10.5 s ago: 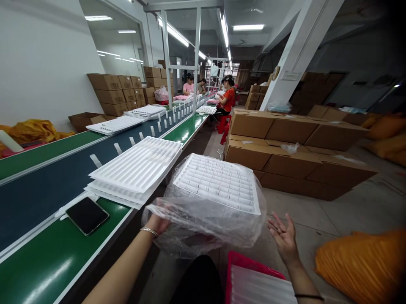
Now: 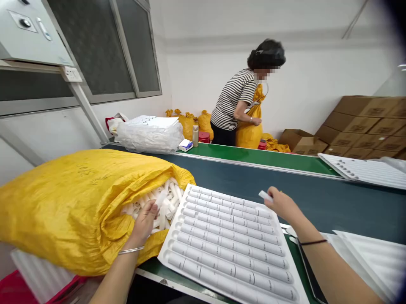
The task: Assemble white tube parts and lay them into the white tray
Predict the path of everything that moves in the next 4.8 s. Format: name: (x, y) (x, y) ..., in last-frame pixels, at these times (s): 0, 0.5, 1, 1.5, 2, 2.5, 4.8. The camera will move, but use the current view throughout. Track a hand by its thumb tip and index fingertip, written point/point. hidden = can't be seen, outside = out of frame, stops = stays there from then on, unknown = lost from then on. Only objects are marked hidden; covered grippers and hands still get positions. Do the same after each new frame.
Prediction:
short printed white tube part: (266, 197) (218, 231) (240, 227) (235, 223) (238, 228) (238, 231) hidden
plain white tube sleeve: hidden (199, 234) (208, 224) (213, 223) (217, 225) (221, 229) hidden
left hand: (159, 203)/(160, 205) (212, 233)/(215, 225) (210, 228)/(204, 218) (214, 231)/(219, 217) (217, 236)/(219, 218) (216, 235)/(225, 224) (158, 214)/(163, 210)
right hand: (267, 200)/(268, 197) (223, 235)/(219, 221) (241, 229)/(237, 217) (236, 227)/(231, 215) (240, 231)/(234, 220) (242, 228)/(236, 224) unknown

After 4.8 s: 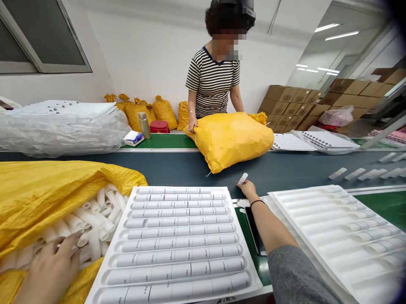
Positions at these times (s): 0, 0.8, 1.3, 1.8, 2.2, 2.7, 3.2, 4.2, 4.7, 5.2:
short printed white tube part: hidden (220, 197) (188, 220) (178, 232) (181, 235) (237, 179) (231, 183) (231, 197) stops
plain white tube sleeve: hidden (67, 242) (141, 237) (154, 238) (159, 242) (230, 177) (235, 176) (223, 188) stops
short printed white tube part: hidden hidden hidden hidden hidden hidden hidden (161, 237) (158, 249) (229, 175)
plain white tube sleeve: hidden hidden hidden hidden hidden hidden hidden (128, 252) (128, 265) (223, 175)
left hand: (80, 247)/(91, 237) (88, 236)/(88, 225) (150, 234)/(157, 216) (165, 241)/(168, 220) (169, 243)/(174, 217) (102, 232)/(103, 220) (67, 250)/(83, 242) (153, 242)/(152, 230) (164, 253)/(169, 228) (112, 214)/(118, 204)

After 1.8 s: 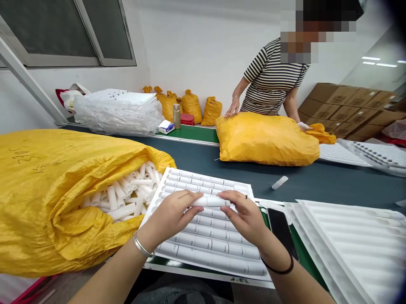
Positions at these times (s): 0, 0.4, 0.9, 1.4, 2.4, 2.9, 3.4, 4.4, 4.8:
short printed white tube part: (219, 201) (222, 204) (266, 177) (257, 181) (274, 181) stops
plain white tube sleeve: (200, 201) (206, 203) (258, 174) (263, 175) stops
short printed white tube part: hidden hidden hidden hidden (211, 198) (209, 206) (258, 171) (259, 181) (259, 181)
plain white tube sleeve: hidden hidden hidden hidden (188, 201) (191, 209) (251, 171) (265, 175) (265, 175)
plain white tube sleeve: hidden hidden hidden hidden hidden hidden hidden (197, 197) (196, 206)
left hand: (202, 209)/(204, 194) (205, 212)/(212, 191) (145, 195)/(145, 187) (120, 202)/(129, 200) (190, 208)/(189, 200) (200, 218)/(204, 201) (154, 183)/(157, 177) (195, 198)/(189, 191) (205, 213)/(208, 204)
right hand: (223, 208)/(219, 196) (223, 209)/(219, 198) (251, 178)/(251, 176) (250, 183)/(252, 184) (222, 206)/(211, 197) (219, 213)/(212, 203) (246, 176)/(247, 174) (231, 203)/(226, 195) (227, 209)/(220, 199)

